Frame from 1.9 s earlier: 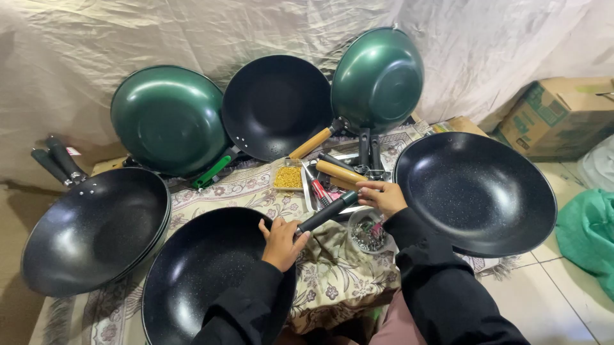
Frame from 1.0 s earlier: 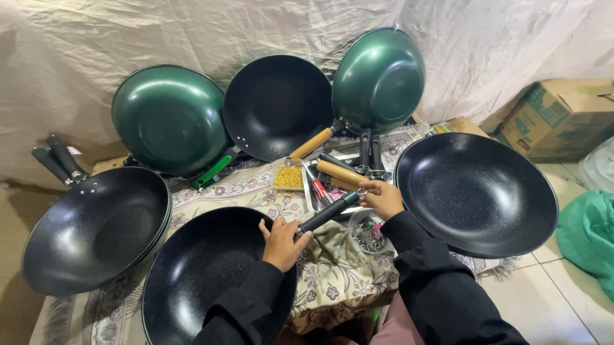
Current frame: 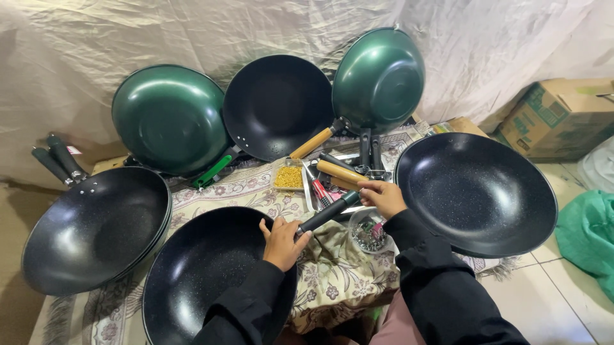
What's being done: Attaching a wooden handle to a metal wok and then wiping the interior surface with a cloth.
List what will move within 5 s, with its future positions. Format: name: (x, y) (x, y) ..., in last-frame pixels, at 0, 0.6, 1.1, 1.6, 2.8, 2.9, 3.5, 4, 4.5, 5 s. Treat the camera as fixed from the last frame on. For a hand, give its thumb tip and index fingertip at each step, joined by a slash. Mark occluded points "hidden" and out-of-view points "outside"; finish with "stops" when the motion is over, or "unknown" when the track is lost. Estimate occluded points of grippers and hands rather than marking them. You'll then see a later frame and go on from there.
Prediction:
right hand: (363, 190)/(360, 183) (363, 187)/(362, 180) (362, 187)/(365, 187) (358, 184)/(365, 197) (369, 196)/(362, 190) (366, 198)/(362, 191) (365, 198)/(364, 194) (362, 188)/(360, 187) stops

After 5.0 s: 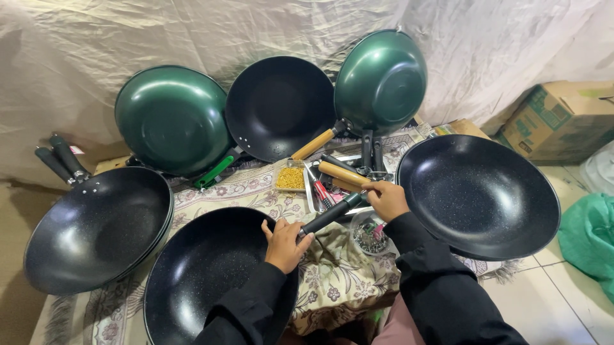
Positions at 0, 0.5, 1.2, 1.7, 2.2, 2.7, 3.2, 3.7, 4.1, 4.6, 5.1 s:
right hand: (369, 191)/(363, 188) (363, 193)/(361, 187) (368, 191)/(363, 187) (371, 196)/(362, 186) (364, 194)/(360, 188) (370, 202)/(359, 190) (367, 196)/(360, 188) (365, 200)/(356, 186) (357, 194)/(355, 186) (358, 191)/(359, 184) (362, 198)/(358, 182)

